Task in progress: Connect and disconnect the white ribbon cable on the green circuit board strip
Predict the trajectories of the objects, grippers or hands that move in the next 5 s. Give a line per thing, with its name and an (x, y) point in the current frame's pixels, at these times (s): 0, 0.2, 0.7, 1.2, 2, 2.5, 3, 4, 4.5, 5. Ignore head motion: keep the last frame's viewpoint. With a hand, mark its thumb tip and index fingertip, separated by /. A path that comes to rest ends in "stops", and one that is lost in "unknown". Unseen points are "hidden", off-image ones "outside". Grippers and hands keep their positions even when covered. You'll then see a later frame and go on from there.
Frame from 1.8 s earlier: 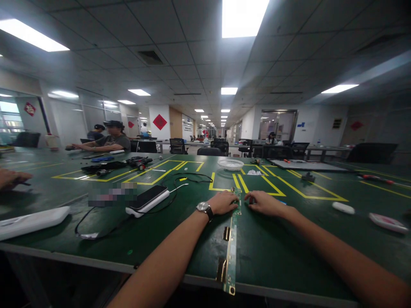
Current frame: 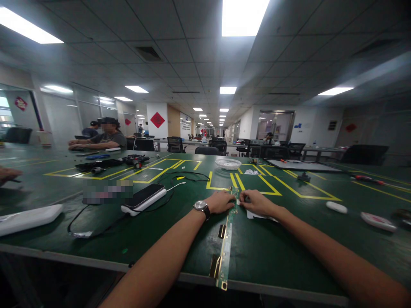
green circuit board strip: (229, 228) (229, 228) (228, 226) (239, 192) (241, 192) (240, 192) (230, 199) (216, 215) (222, 224) (227, 225)
white ribbon cable: (257, 216) (257, 216) (259, 217) (249, 212) (249, 212) (249, 212) (249, 212) (255, 214) (251, 210) (252, 215)
left hand: (234, 205)/(236, 202) (234, 205)/(236, 202) (230, 193)/(231, 190) (226, 194)/(229, 192) (226, 197)/(229, 193) (226, 195)/(228, 193) (227, 193)/(229, 191) (229, 200)/(231, 197) (233, 203)/(229, 199) (234, 204)/(230, 200)
right hand: (242, 203)/(243, 204) (242, 203)/(243, 204) (246, 202)/(234, 202) (250, 195)/(250, 195) (246, 198)/(251, 195) (248, 193)/(249, 195) (237, 201)/(233, 201) (242, 202)/(244, 202) (244, 202)/(241, 200) (238, 201)/(239, 200)

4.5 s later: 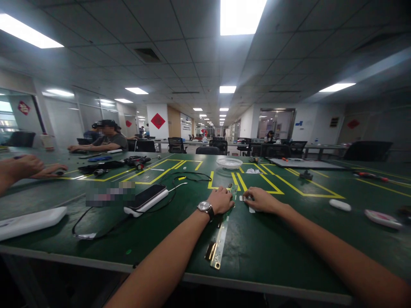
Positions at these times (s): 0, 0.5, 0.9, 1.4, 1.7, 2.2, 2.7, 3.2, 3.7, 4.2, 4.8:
green circuit board strip: (224, 224) (230, 224) (228, 225) (225, 224) (225, 223) (225, 223) (225, 224) (227, 222) (237, 194) (243, 190) (245, 190)
left hand: (235, 202)/(231, 199) (237, 204)/(233, 199) (237, 204)/(233, 201) (236, 205)/(234, 201) (236, 205)/(235, 200) (236, 206)/(235, 201) (236, 206)/(235, 200) (236, 204)/(236, 199) (230, 191)/(228, 189) (231, 194)/(229, 191) (232, 195)/(230, 191)
right hand: (246, 201)/(243, 200) (240, 200)/(241, 200) (240, 200)/(240, 201) (241, 200)/(241, 202) (241, 200)/(241, 201) (240, 200)/(242, 202) (240, 200)/(241, 202) (242, 196)/(237, 197) (253, 195)/(248, 193) (252, 192)/(257, 195) (251, 193)/(256, 197)

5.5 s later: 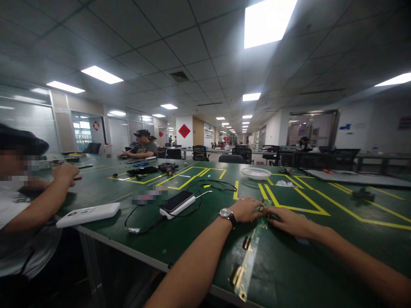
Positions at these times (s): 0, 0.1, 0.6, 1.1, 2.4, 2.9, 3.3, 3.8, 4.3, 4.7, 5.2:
green circuit board strip: (258, 233) (265, 240) (266, 242) (264, 247) (262, 247) (262, 246) (263, 246) (262, 247) (263, 245) (258, 233) (275, 208)
right hand: (268, 221)/(262, 219) (270, 218)/(266, 219) (280, 217)/(281, 215) (284, 220)/(279, 217) (276, 223)/(278, 224) (278, 224)/(278, 223) (278, 224)/(278, 224) (276, 223)/(278, 224) (275, 218)/(269, 218) (279, 218)/(268, 215) (295, 212)/(295, 211)

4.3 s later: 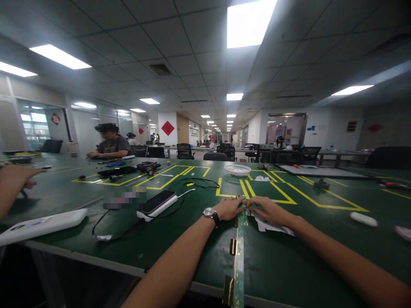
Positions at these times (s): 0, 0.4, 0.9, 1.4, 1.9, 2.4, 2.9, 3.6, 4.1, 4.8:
green circuit board strip: (241, 235) (237, 225) (252, 200) (253, 201) (253, 200) (250, 202) (242, 231) (246, 236) stops
left hand: (242, 210)/(245, 199) (238, 202)/(241, 198) (238, 203)/(241, 200) (240, 207)/(241, 203) (240, 208)/(241, 203) (241, 203)/(240, 202) (245, 214)/(248, 205) (247, 216)/(247, 209) stops
right hand: (252, 210)/(247, 210) (256, 209)/(246, 208) (269, 203)/(270, 202) (270, 203)/(269, 202) (268, 206)/(268, 203) (260, 201)/(258, 202) (257, 212)/(247, 209) (258, 212)/(255, 212) stops

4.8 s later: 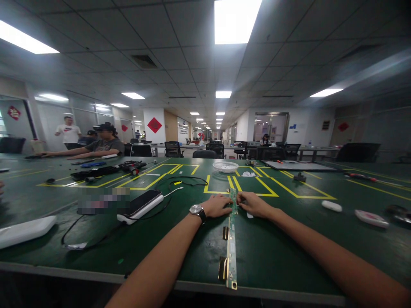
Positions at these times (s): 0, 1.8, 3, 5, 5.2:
white ribbon cable: (252, 216) (261, 212) stops
white earbud case: (332, 206) (260, 185) (238, 196) (272, 189) (253, 194)
left hand: (232, 211)/(234, 205) (235, 202)/(233, 192) (241, 207)/(239, 201) unknown
right hand: (242, 204)/(240, 204) (254, 183)/(254, 181) (236, 189)/(234, 194) (272, 179)/(273, 182) (252, 184)/(252, 188)

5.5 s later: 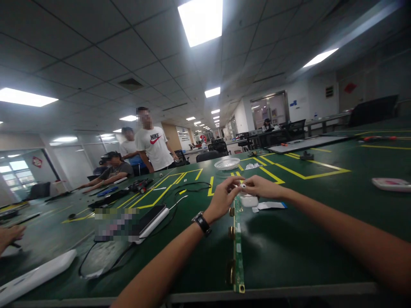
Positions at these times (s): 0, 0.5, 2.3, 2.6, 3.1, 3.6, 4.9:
green circuit board strip: (238, 228) (238, 228) (237, 227) (237, 228) (240, 195) (244, 191) (228, 231)
left hand: (242, 188)/(244, 183) (242, 195)/(244, 194) (237, 207)/(233, 200) (236, 205)/(232, 199) (235, 203)/(231, 196) (235, 204)/(231, 195) (230, 206)/(232, 197)
right hand: (239, 189)/(245, 196) (236, 190)/(240, 197) (310, 163)/(308, 165) (246, 190)/(235, 192) (258, 188)/(256, 191) (264, 184)/(266, 186) (239, 207)/(228, 208)

